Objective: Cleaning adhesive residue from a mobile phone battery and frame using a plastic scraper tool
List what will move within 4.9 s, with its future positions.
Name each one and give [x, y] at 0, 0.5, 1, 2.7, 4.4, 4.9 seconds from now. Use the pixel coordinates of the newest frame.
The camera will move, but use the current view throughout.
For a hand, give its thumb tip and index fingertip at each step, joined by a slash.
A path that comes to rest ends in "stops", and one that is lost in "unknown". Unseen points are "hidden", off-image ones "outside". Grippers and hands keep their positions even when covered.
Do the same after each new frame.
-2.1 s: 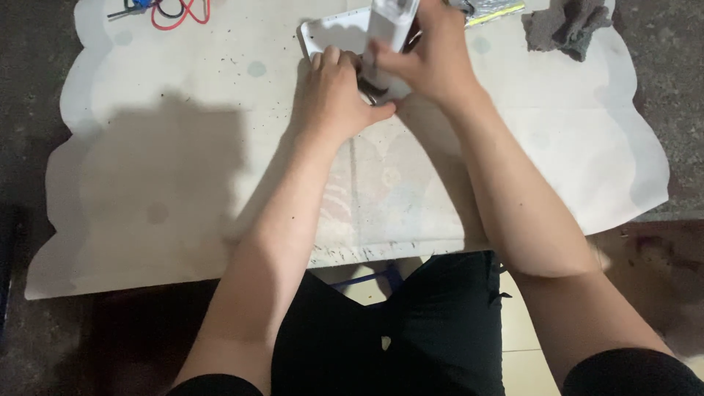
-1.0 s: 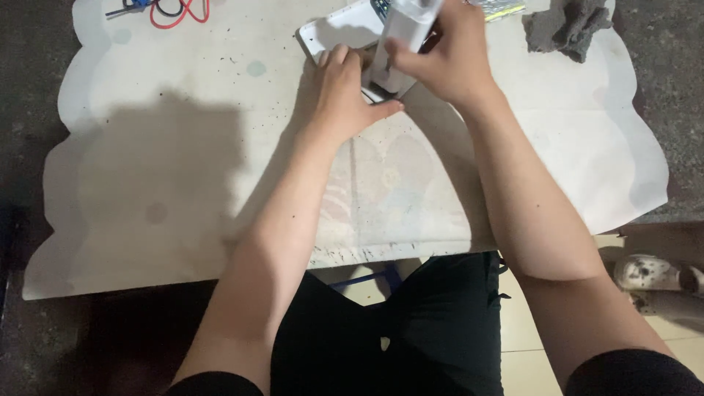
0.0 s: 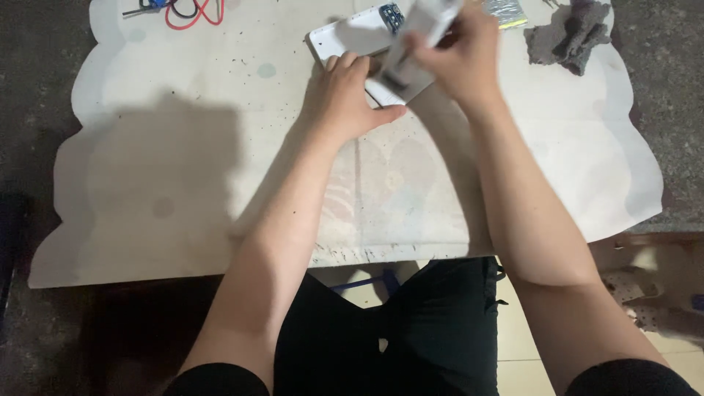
white cleaning brush with dark bristles: [420, 38] [460, 17] [466, 18] hidden hidden [419, 42]
flat white plastic cover: [411, 77] [413, 71] [414, 71] [415, 75] [425, 69] [430, 80]
left hand: [400, 113]/[373, 79] [401, 111]/[377, 73] [401, 111]/[376, 69] [379, 107]/[381, 76] [343, 78]/[326, 32] [318, 31]/[318, 51]
right hand: [413, 34]/[429, 33] [448, 14]/[459, 16] [459, 9]/[467, 14] unknown

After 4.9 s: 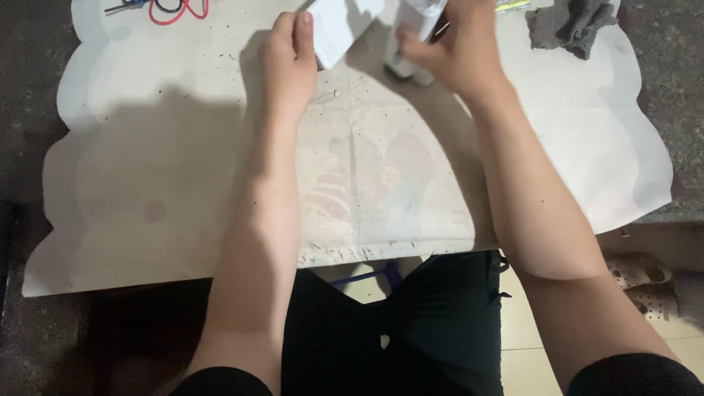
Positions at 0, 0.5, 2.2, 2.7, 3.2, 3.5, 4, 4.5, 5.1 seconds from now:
white cleaning brush with dark bristles: [414, 27] hidden hidden [442, 11] [436, 11] [387, 27] [411, 19] [446, 7] [436, 6]
flat white plastic cover: [427, 68] hidden hidden hidden hidden [490, 13] stops
white casing shell with circuit board: [343, 22] [385, 54] [391, 56] [393, 53] [390, 55] [383, 59] [385, 56] [391, 52] [390, 52]
left hand: [306, 20]/[308, 41] [376, 101]/[344, 49] [380, 99]/[348, 62] [379, 100]/[347, 61] [379, 100]/[348, 62] [378, 101]/[340, 65] [382, 99]/[336, 66] [380, 101]/[346, 60] [373, 100]/[348, 61]

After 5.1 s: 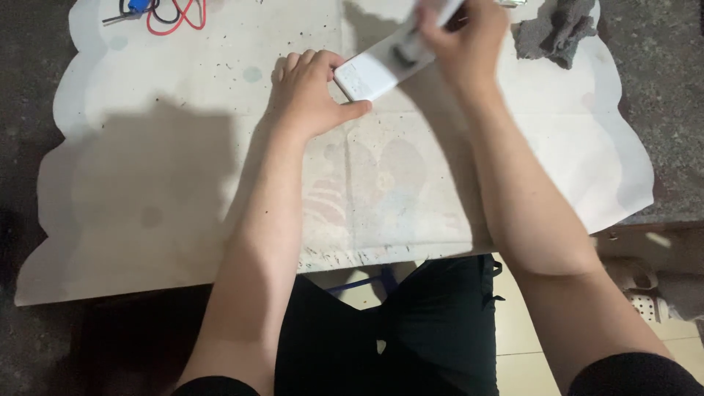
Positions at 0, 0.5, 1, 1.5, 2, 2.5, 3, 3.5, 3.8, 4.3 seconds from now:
white cleaning brush with dark bristles: [427, 22] [443, 20] [418, 18] [367, 33] [355, 44] [357, 50] [397, 29] [419, 19] [402, 23] [375, 30]
white casing shell with circuit board: [384, 64] [384, 65] [383, 68] [372, 79] [366, 88] [387, 70] [409, 50] [407, 45] [376, 66] [369, 77]
left hand: [368, 110]/[343, 73] [366, 110]/[342, 73] [365, 110]/[342, 74] [368, 110]/[334, 76] [366, 112]/[328, 79] [364, 110]/[345, 72] [379, 100]/[336, 64] [404, 84]/[366, 55] [365, 107]/[338, 71] [367, 106]/[330, 72]
right hand: [423, 13]/[436, 18] outside/[468, 13] outside/[438, 14] [364, 33]/[376, 35] [356, 41]/[373, 39] [354, 50]/[376, 50] [411, 8]/[426, 22] [444, 3]/[478, 19] [407, 10]/[431, 27] [367, 41]/[390, 41]

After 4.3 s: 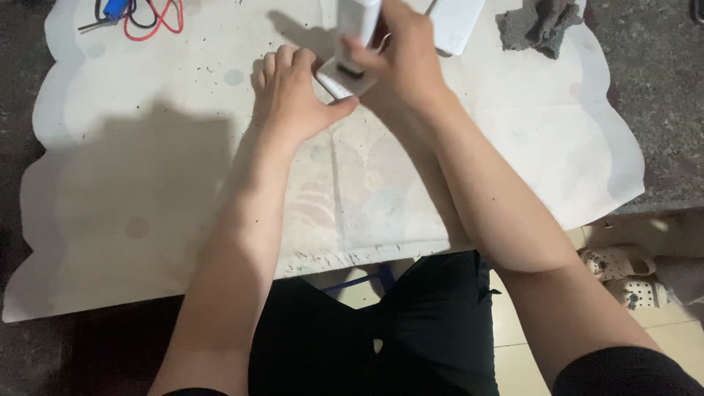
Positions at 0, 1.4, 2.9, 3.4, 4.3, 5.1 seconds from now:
white cleaning brush with dark bristles: [356, 27] [406, 12] [357, 25] outside [372, 14] outside
white casing shell with circuit board: [354, 75] [364, 61] [351, 73] [362, 61] [359, 64] [366, 59]
right hand: [349, 38]/[373, 38] [397, 1]/[414, 10] [345, 40]/[366, 29] [388, 7]/[410, 5] [362, 29]/[382, 22] [409, 4]/[435, 6]

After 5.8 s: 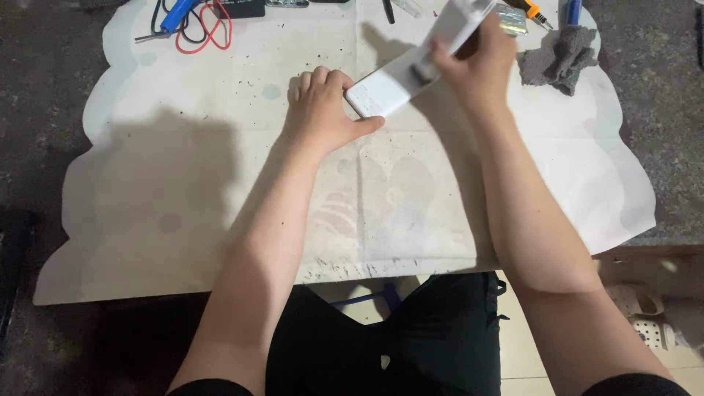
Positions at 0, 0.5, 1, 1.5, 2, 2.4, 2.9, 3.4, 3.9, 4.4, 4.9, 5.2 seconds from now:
white cleaning brush with dark bristles: [451, 33] [463, 32] [406, 53] [372, 68] [415, 42] [450, 27] [419, 37] [379, 58] [386, 56] [425, 34] [455, 29] [381, 61]
white casing shell with circuit board: [394, 84] [393, 84] [383, 91] [387, 89] [390, 88] [394, 84] [390, 87] [380, 97] [382, 96] [392, 86] [393, 84] [376, 100]
right hand: [431, 47]/[454, 38] [446, 43]/[465, 29] [394, 65]/[408, 47] [366, 82]/[382, 70] [396, 56]/[412, 45] [440, 25]/[458, 28] [406, 47]/[421, 40] [375, 74]/[381, 62] [379, 65]/[396, 57] [409, 46]/[426, 38] [440, 36]/[459, 36] [376, 80]/[388, 66]

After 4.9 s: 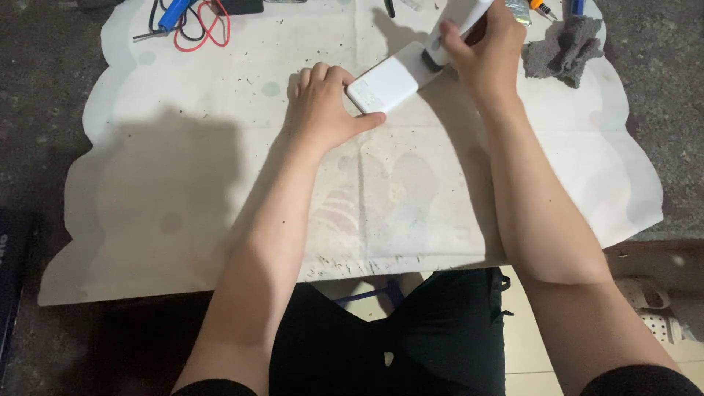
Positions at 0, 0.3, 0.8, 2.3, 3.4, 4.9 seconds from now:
white cleaning brush with dark bristles: [456, 22] [381, 56] [388, 61] [433, 28] [385, 56] [431, 52]
white casing shell with circuit board: [394, 79] [377, 96] [378, 96] [392, 83] [380, 97] [388, 81]
right hand: [441, 29]/[460, 29] [376, 76]/[389, 61] [382, 74]/[398, 61] [418, 34]/[432, 26] [375, 65]/[387, 58] [424, 57]/[436, 60]

